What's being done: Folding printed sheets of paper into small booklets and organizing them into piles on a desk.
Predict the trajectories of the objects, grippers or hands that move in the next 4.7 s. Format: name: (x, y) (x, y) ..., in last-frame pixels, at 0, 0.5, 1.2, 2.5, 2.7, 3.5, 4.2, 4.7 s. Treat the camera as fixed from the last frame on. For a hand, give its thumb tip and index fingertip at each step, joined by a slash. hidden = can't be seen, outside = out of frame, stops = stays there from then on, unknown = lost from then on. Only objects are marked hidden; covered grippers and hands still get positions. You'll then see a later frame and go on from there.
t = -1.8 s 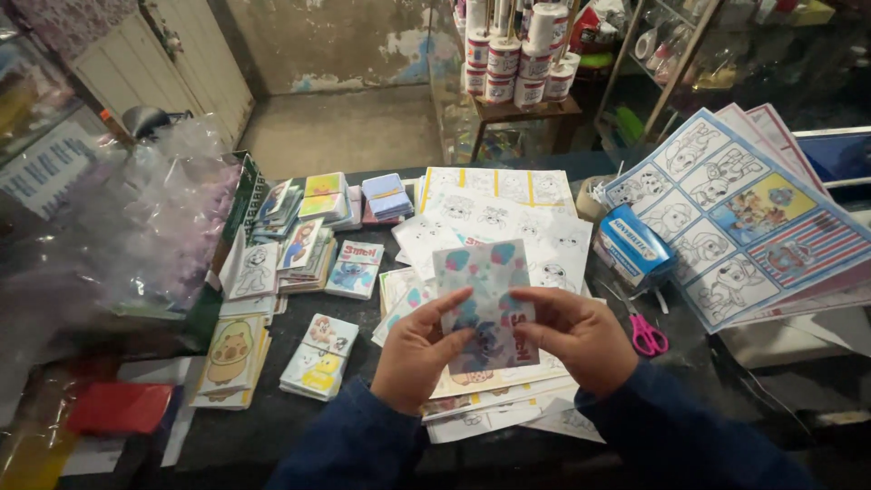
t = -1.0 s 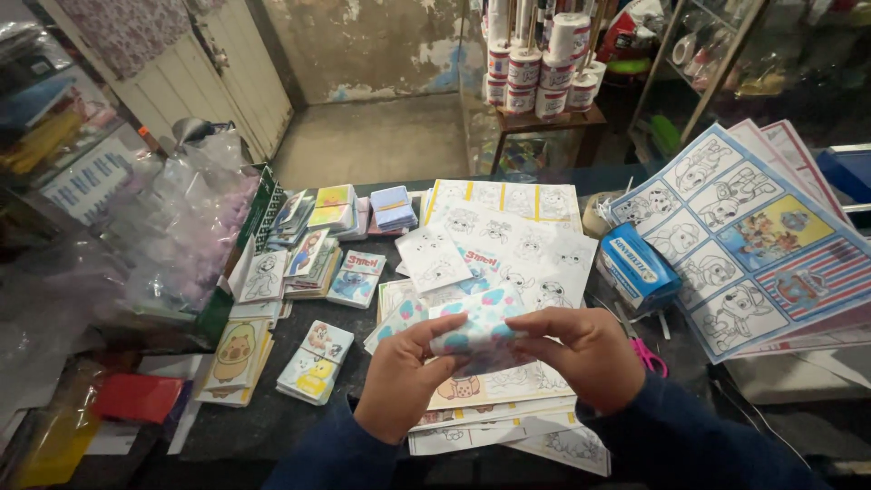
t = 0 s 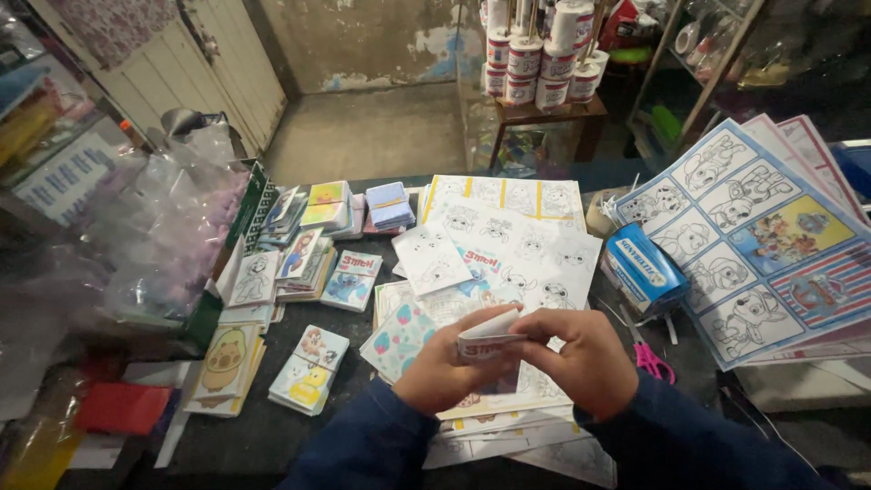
left hand: (508, 365)/(516, 314) (494, 348)/(505, 313) (474, 331)/(477, 327) (478, 327)/(480, 322) (478, 325)/(483, 325) (490, 338)/(500, 347) (467, 319)/(473, 323) (475, 324)/(479, 330)
right hand: (519, 349)/(516, 335) (506, 332)/(512, 331) (497, 336)/(498, 326) (504, 325)/(499, 317) (509, 308)/(507, 305) (508, 296)/(516, 297) (504, 317)/(502, 317) (517, 302)/(514, 307)

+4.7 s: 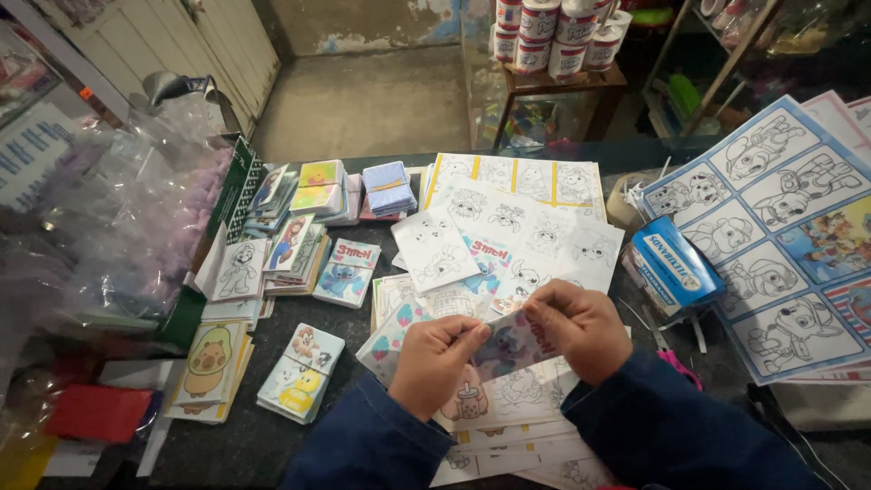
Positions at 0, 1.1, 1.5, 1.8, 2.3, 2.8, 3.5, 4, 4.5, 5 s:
small folded Stitch booklet: (512, 343) (511, 358) (455, 297) (445, 312) (454, 314) (454, 314) hidden hidden (408, 307) (408, 307)
white Stitch coloring sheet: (533, 244) (533, 244) (533, 244) (533, 244) (522, 249) (568, 162) (486, 358) (501, 346) stops
left hand: (484, 333)/(489, 339) (491, 335)/(474, 353) (423, 287)/(420, 297) (420, 293)/(412, 300) (427, 305)/(417, 305) (426, 304)/(416, 296) (435, 308)/(453, 286) (446, 324)/(469, 304) (458, 332)/(474, 313) (461, 328)/(479, 323)
right hand: (532, 309)/(528, 314) (526, 323)/(530, 331) (586, 254)/(583, 261) (596, 277)/(621, 267) (586, 273)/(614, 242) (671, 242)/(687, 247) (549, 438)/(551, 438) (531, 303)/(532, 298) stops

